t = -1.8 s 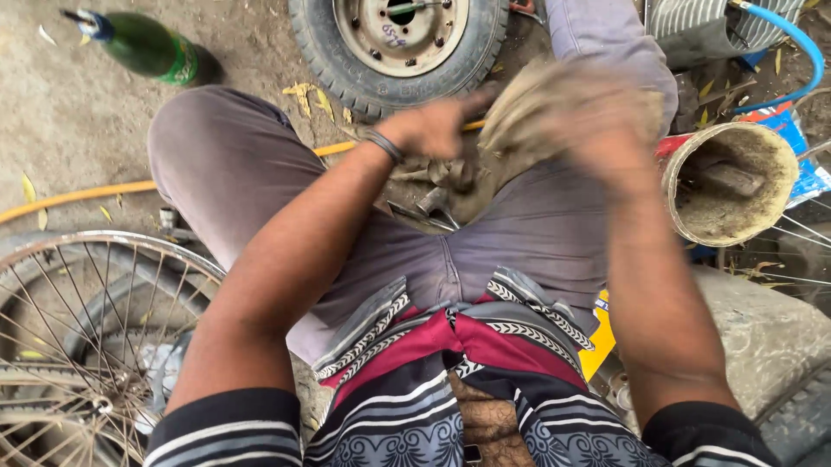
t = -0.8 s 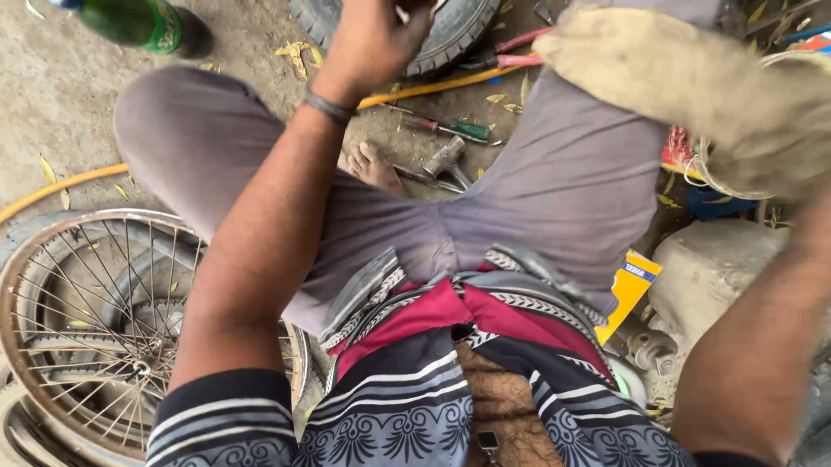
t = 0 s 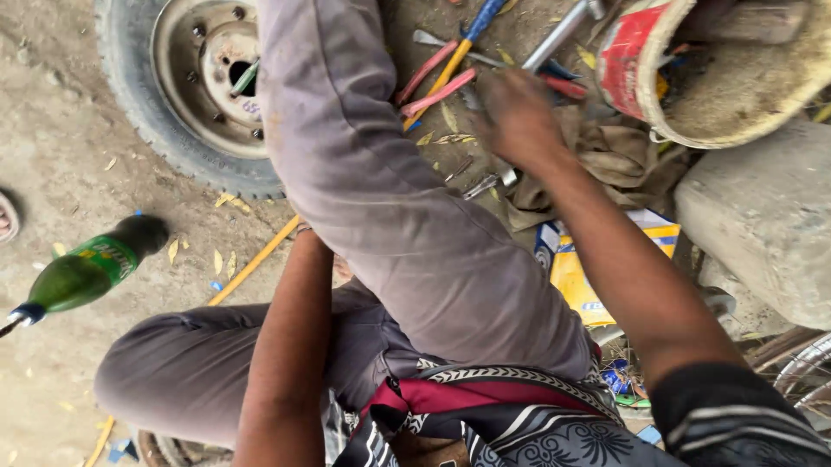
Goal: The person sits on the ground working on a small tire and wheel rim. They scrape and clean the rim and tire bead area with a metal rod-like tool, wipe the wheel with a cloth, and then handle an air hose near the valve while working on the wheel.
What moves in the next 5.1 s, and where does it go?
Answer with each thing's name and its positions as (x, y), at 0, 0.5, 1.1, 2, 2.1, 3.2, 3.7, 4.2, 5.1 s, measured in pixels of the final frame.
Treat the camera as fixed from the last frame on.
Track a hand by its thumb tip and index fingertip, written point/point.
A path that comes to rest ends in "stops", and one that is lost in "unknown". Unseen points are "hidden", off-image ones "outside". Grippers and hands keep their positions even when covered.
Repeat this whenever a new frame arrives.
red-handled pliers: (428, 88) (471, 118) (476, 131) hidden hidden (479, 120) stops
small green-handled tool: (244, 79) (244, 79) (255, 104) (268, 133) (314, 134) (434, 187) stops
left hand: (348, 156)/(327, 126) (270, 193)/(247, 161) (230, 111)/(214, 95) (271, 138)/(262, 129) (325, 140)/(317, 124) unknown
right hand: (474, 123)/(487, 90) (436, 169)/(427, 138) (493, 135)/(499, 125) (374, 57)/(374, 42) (404, 52)/(405, 38) (400, 137)/(410, 125) unknown

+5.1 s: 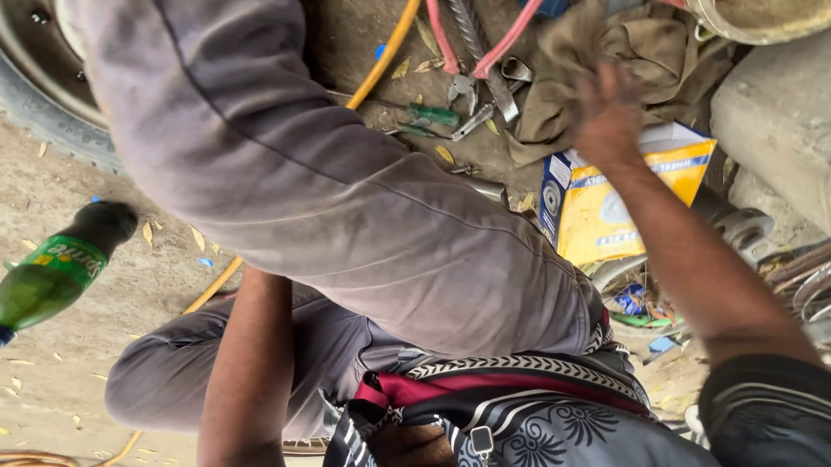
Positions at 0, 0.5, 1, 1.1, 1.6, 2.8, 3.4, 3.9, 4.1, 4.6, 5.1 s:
red-handled pliers: (467, 54) (440, 42) (384, 17) (371, 11) outside stops
left hand: (306, 187)/(298, 179) (311, 180)/(304, 176) (308, 139)/(305, 132) (278, 124)/(276, 115) (172, 186)/(155, 174) (231, 97)/(204, 65) (226, 43)/outside (190, 77)/(164, 60) (203, 67)/(170, 49) (148, 6)/outside (147, 13)/outside
right hand: (570, 104)/(589, 70) (469, 79)/(476, 58) (475, 72)/(474, 56) (470, 73)/(471, 60) (410, 0)/outside (203, 109)/(183, 90) (197, 28)/(181, 1) (161, 22)/(135, 1) (178, 16)/(153, 4) (166, 4)/outside outside

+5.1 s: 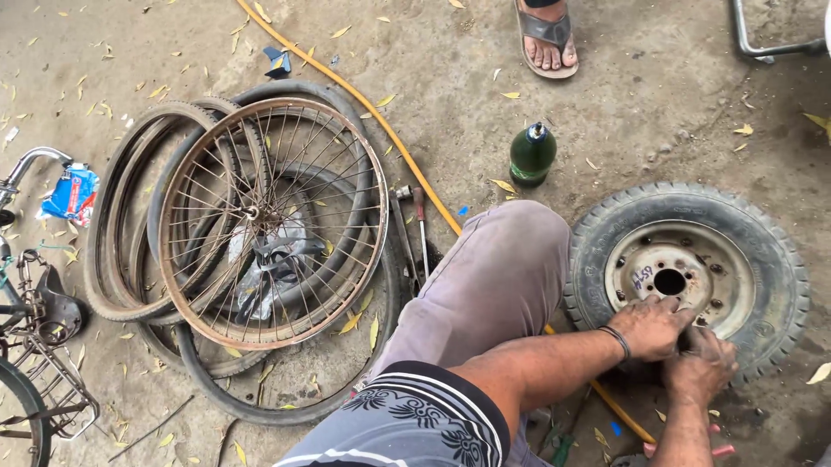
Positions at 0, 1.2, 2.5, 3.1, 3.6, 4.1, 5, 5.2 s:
yellow air hose with blue nozzle: (552, 332) (552, 332) (552, 332) (552, 332) (552, 332) (552, 332) (599, 422) (605, 439)
left hand: (684, 334)/(691, 309) (662, 320)/(665, 301) (665, 323)/(644, 312) (658, 334)/(637, 319) (665, 422)/(657, 415) (626, 420)/(624, 402) (649, 456)/(633, 419) outside/(647, 462)
right hand: (674, 328)/(679, 324) (719, 443)/(718, 449) (712, 438)/(710, 445) (666, 422)/(718, 428) (734, 438)/(740, 455) (726, 423)/outside outside outside

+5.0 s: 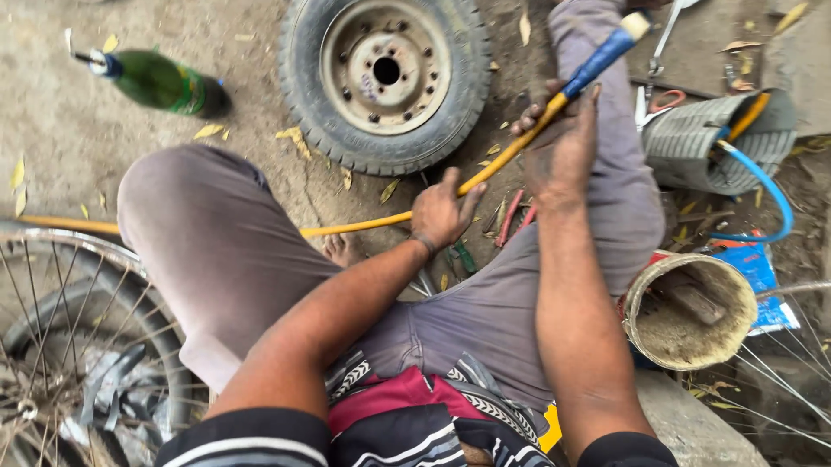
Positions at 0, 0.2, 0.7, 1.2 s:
yellow air hose with blue nozzle: (383, 222) (387, 240) (420, 229) (416, 235)
left hand: (483, 192)/(460, 180) (503, 198)/(493, 195) (416, 104)/(409, 80) (432, 91)/(420, 83)
right hand: (593, 88)/(551, 89) (601, 76)/(556, 95) (472, 99)/(475, 128) (461, 111)/(468, 138)

